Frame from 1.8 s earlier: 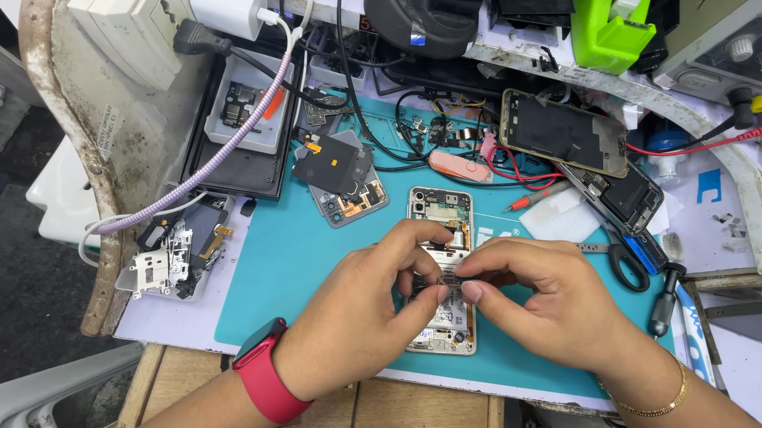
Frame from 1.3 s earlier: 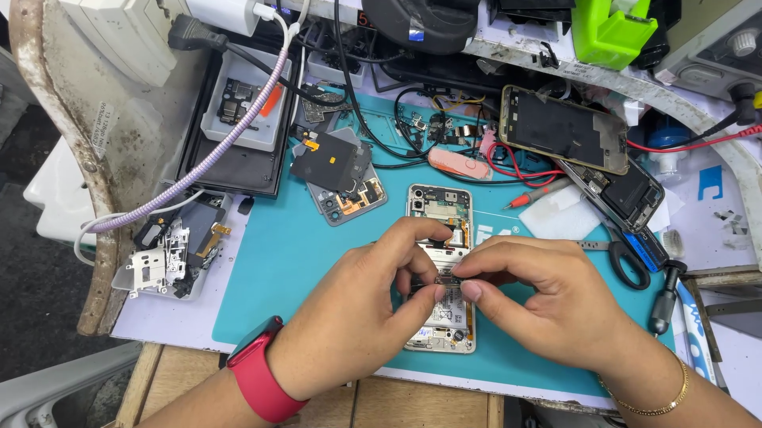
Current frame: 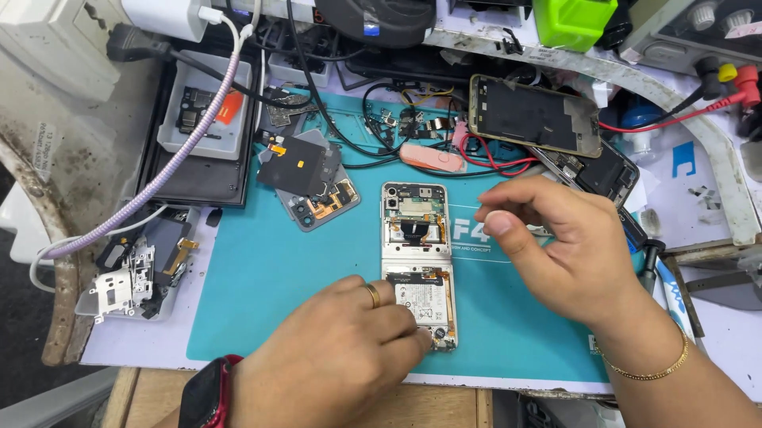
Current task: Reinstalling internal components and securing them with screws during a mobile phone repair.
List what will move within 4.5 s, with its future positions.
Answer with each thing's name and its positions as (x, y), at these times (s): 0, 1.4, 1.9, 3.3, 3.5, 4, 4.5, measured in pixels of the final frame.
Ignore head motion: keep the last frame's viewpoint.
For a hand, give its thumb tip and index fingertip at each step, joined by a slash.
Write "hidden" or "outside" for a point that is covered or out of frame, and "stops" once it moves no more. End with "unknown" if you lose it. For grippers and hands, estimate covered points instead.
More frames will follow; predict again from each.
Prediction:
small circuit board: (433, 338) (430, 339) (431, 339) (418, 343) (414, 342) (424, 343) (426, 341)
left hand: (419, 344)/(412, 343) (407, 331)/(422, 334) (418, 350)/(418, 338) (393, 344)/(411, 344) (403, 345)/(409, 345) (422, 337)/(406, 343) (420, 337)/(406, 344)
right hand: (493, 215)/(485, 204) (440, 347)/(446, 339) (463, 329)/(465, 324) (440, 345)/(435, 332) (434, 341)/(437, 340) (487, 335)/(471, 329) (473, 374)/(462, 374)

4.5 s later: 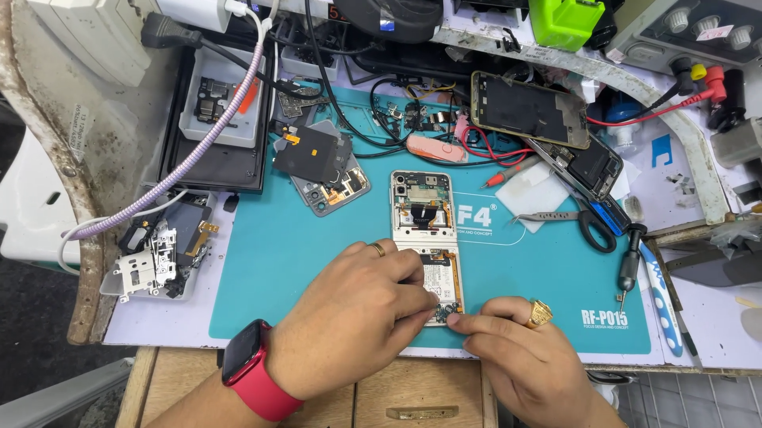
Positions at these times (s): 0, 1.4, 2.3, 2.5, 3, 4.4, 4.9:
left hand: (434, 311)/(420, 320) (403, 295)/(416, 309) (417, 285)/(429, 254) (436, 308)/(433, 230) (392, 270)/(409, 220) (402, 285)/(428, 263) (393, 271)/(411, 249)
right hand: (483, 345)/(472, 346) (487, 345)/(474, 351) (519, 317)/(505, 339) (509, 322)/(496, 339) (488, 335)/(485, 350) (496, 284)/(477, 294) (488, 280)/(458, 286)

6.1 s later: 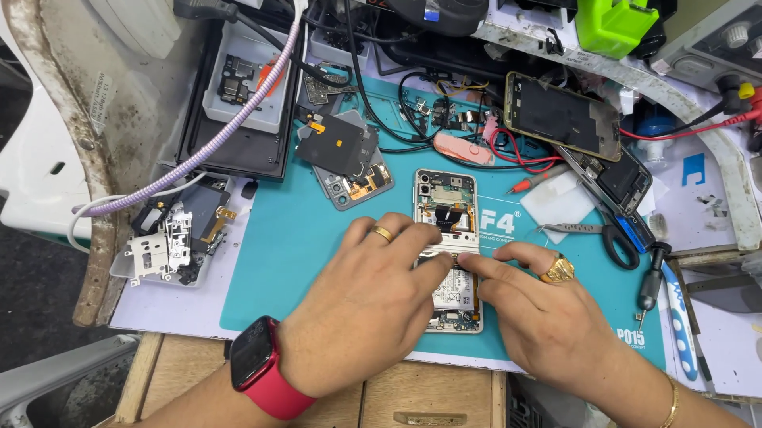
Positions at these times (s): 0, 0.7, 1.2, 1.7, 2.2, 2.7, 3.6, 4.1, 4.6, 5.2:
left hand: (423, 290)/(440, 269) (425, 285)/(451, 230) (430, 280)/(441, 227) (388, 254)/(413, 211) (388, 254)/(411, 216) (387, 252)/(411, 215) (399, 261)/(419, 233) (417, 285)/(443, 251) (429, 291)/(461, 260) (431, 297)/(463, 257)
right hand: (505, 289)/(482, 291) (527, 259)/(511, 265) (502, 236)/(467, 237) (508, 232)/(485, 247) (473, 238)/(461, 248) (537, 219)/(516, 229) (525, 223)/(502, 234) (522, 227)/(496, 234) (485, 241)/(486, 231) (471, 256)/(483, 230)

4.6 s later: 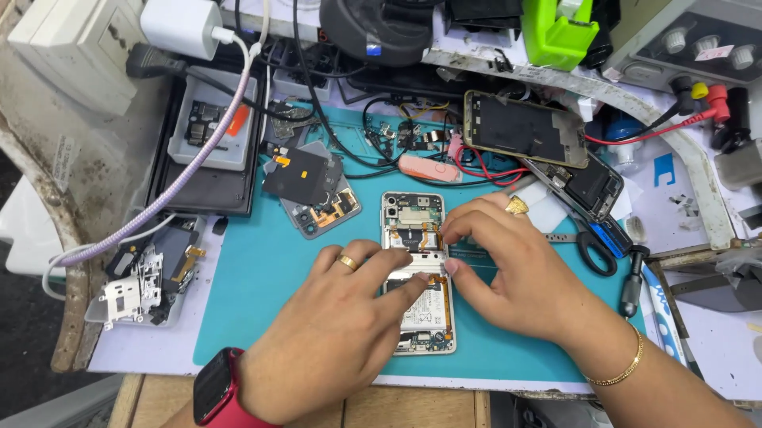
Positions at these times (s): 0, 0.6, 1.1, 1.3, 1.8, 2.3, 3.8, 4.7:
opened white flip phone: (418, 272) (418, 272) (418, 272) (418, 272) (418, 272) (418, 272) (424, 275) (409, 293)
dark precision screwdriver: (631, 287) (631, 287) (631, 287) (631, 287) (631, 287) (631, 287) (652, 269) (627, 275)
left hand: (396, 311)/(426, 278) (400, 316)/(429, 274) (401, 315)/(434, 275) (400, 322)/(432, 277) (401, 320)/(429, 276) (389, 290)/(403, 252) (393, 252)/(409, 244) (446, 337)/(454, 250)
right hand: (447, 258)/(448, 248) (438, 273)/(447, 246) (438, 275)/(443, 245) (438, 275)/(443, 245) (437, 269)/(441, 235) (435, 276)/(433, 233) (608, 175)/(597, 165) (623, 294)/(644, 275)

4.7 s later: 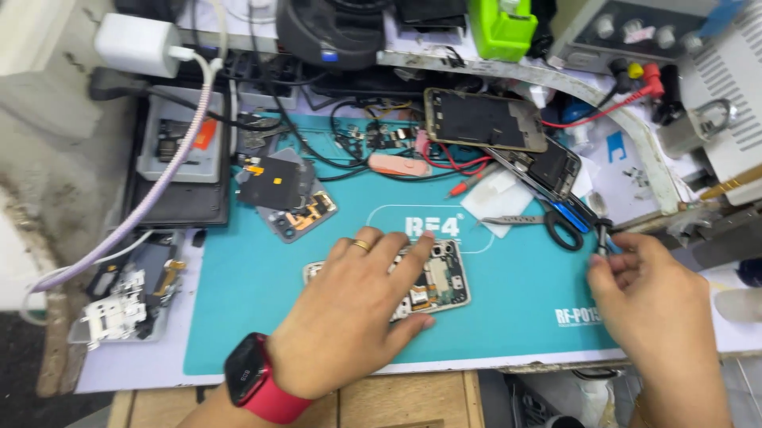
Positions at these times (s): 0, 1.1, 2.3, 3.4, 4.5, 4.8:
dark precision screwdriver: (604, 250) (337, 163) (413, 104) (402, 168) (446, 209) (447, 208)
grey phone back cover with black coil pad: (285, 194) (285, 192) (362, 163) stops
left hand: (432, 321)/(432, 237) (270, 267)/(255, 225) outside (135, 213)/(138, 184) (372, 239)/(369, 235) (371, 236)/(367, 233)
right hand: (598, 266)/(615, 246) (303, 188)/(340, 203) (385, 104)/(403, 144) (392, 161)/(389, 133) (462, 197)/(460, 173) (462, 197)/(463, 176)

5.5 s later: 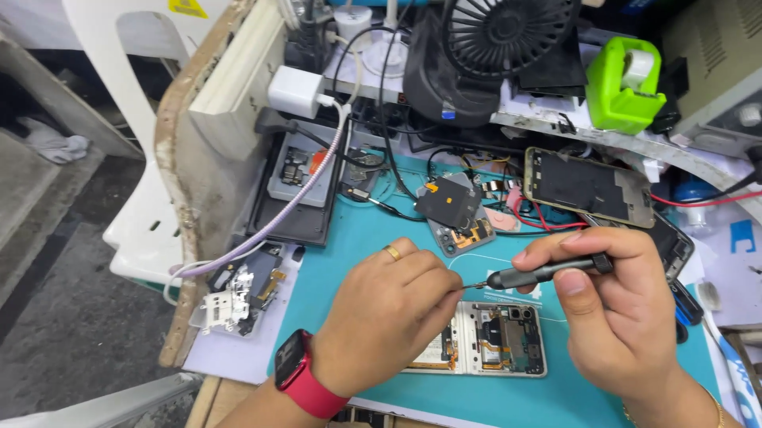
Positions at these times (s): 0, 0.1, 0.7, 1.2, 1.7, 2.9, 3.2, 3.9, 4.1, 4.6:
dark precision screwdriver: (538, 273) (541, 273) (541, 272) (541, 271) (540, 274) (440, 314) (432, 323) (408, 335) (412, 331) (407, 336)
left hand: (460, 288)/(453, 289) (460, 286)/(455, 289) (464, 287)/(457, 288) (459, 285)/(454, 284) (458, 285)/(452, 287) (379, 325)/(360, 332) (383, 325)/(362, 331) (372, 317)/(362, 333) (382, 326)/(366, 333) (378, 322)/(363, 334)
right hand: (569, 274)/(574, 252) (570, 275)/(574, 252) (573, 271)/(576, 249) (574, 271)/(578, 247) (568, 275)/(572, 251) (452, 317)/(439, 287) (443, 328)/(435, 296) (419, 346)/(394, 308) (400, 358)/(405, 305) (403, 350)/(403, 315)

